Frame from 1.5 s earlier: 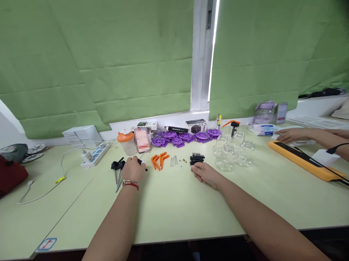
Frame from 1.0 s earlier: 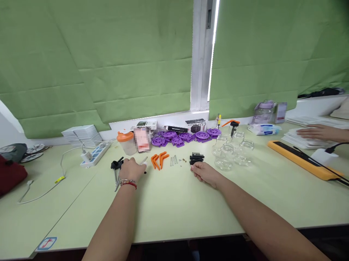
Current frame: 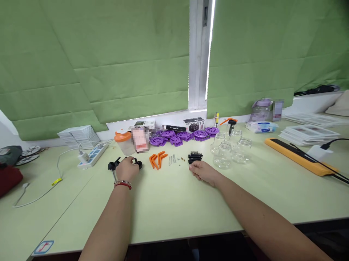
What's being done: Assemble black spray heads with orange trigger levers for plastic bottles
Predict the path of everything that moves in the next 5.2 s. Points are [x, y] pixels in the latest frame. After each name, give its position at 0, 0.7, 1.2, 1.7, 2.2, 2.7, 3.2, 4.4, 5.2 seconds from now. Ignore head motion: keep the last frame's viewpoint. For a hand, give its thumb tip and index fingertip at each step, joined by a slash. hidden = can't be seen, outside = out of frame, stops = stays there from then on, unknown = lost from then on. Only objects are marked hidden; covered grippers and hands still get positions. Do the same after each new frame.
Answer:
black spray head with metal tube: hidden [125, 165] [126, 165] [127, 165] [130, 154] [158, 166] [158, 167] [165, 173] [167, 174]
left hand: [136, 165]/[135, 160] [142, 169]/[150, 160] [124, 161]/[124, 157] [130, 166]/[126, 161] [137, 154]/[130, 149] [166, 170]/[165, 160] [157, 179]/[164, 163] [173, 177]/[172, 174] [176, 178]/[173, 176]
right hand: [189, 167]/[193, 172] [189, 167]/[193, 172] [188, 167]/[194, 172] [188, 167]/[193, 172] [189, 168]/[190, 170] [183, 159]/[185, 160] [184, 158]/[184, 161] [190, 169]/[191, 167] [189, 167]/[192, 171]

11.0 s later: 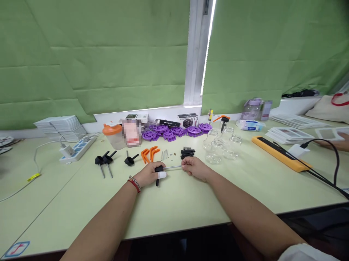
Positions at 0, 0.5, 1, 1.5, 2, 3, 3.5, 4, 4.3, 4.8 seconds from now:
black spray head with metal tube: [159, 170] [156, 167] [115, 158] [118, 165] stops
black spray head with metal tube: [107, 159] [107, 159] [107, 159] [106, 158] [106, 157] [152, 163] [159, 161] [156, 167] stops
left hand: [167, 175]/[166, 171] [162, 167]/[161, 163] [122, 158]/[118, 158] [115, 158]/[112, 161] [110, 165]/[106, 161] [171, 170]/[168, 170] [154, 155]/[160, 156] [166, 169]/[163, 169] stops
right hand: [182, 167]/[183, 167] [181, 166]/[182, 165] [181, 169]/[181, 168] [181, 169]/[181, 168] [181, 169]/[181, 168] [173, 172]/[174, 178] [180, 166]/[182, 170] [182, 159]/[179, 161] [176, 154]/[175, 153] [177, 152]/[176, 154]

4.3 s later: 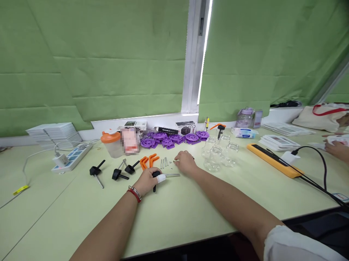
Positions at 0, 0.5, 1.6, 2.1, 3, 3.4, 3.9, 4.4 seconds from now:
right hand: [176, 162]/[175, 161] [177, 160]/[176, 162] [184, 172]/[186, 170] [183, 172]/[185, 172] [182, 169]/[186, 176] [183, 167]/[186, 176] [182, 166]/[185, 175] [183, 169]/[185, 172]

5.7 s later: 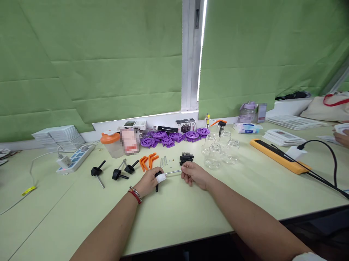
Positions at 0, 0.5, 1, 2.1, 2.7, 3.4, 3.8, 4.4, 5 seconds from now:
black spray head with metal tube: [158, 175] [158, 175] [159, 175] [158, 175] [154, 172] [105, 173] [111, 177] [106, 176] [106, 176]
black spray head with metal tube: [95, 171] [95, 171] [95, 171] [95, 171] [95, 171] [95, 171] [95, 171] [96, 171] [123, 151]
left hand: [166, 176]/[164, 177] [166, 176]/[164, 177] [166, 176]/[164, 177] [166, 176]/[164, 177] [161, 170]/[160, 171] [111, 168]/[107, 171] [109, 169]/[108, 173] [98, 178]/[100, 172] [117, 164]/[119, 154]

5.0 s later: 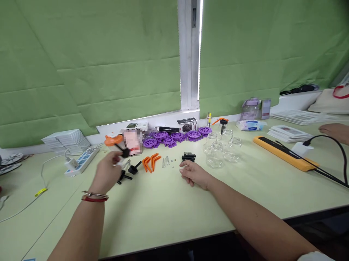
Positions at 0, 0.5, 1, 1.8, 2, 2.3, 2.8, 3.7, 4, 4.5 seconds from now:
black spray head with metal tube: [125, 153] [183, 174] [180, 182] [175, 174] [171, 176] [158, 171] [154, 177] [153, 180] [153, 181] [156, 180]
left hand: [121, 165]/[122, 155] [178, 187]/[177, 184] [176, 194]/[176, 194] [178, 178]/[178, 167] [177, 177]/[177, 167] [163, 167]/[165, 163] [162, 167]/[163, 175] [166, 176]/[162, 176] stops
right hand: [180, 170]/[180, 168] [178, 183]/[171, 167] [177, 192]/[169, 178] [173, 182]/[173, 169] [173, 186]/[170, 169] [183, 171]/[179, 163] [177, 159]/[175, 159] [176, 158]/[175, 160] [179, 161]/[178, 161] [181, 169]/[183, 167]

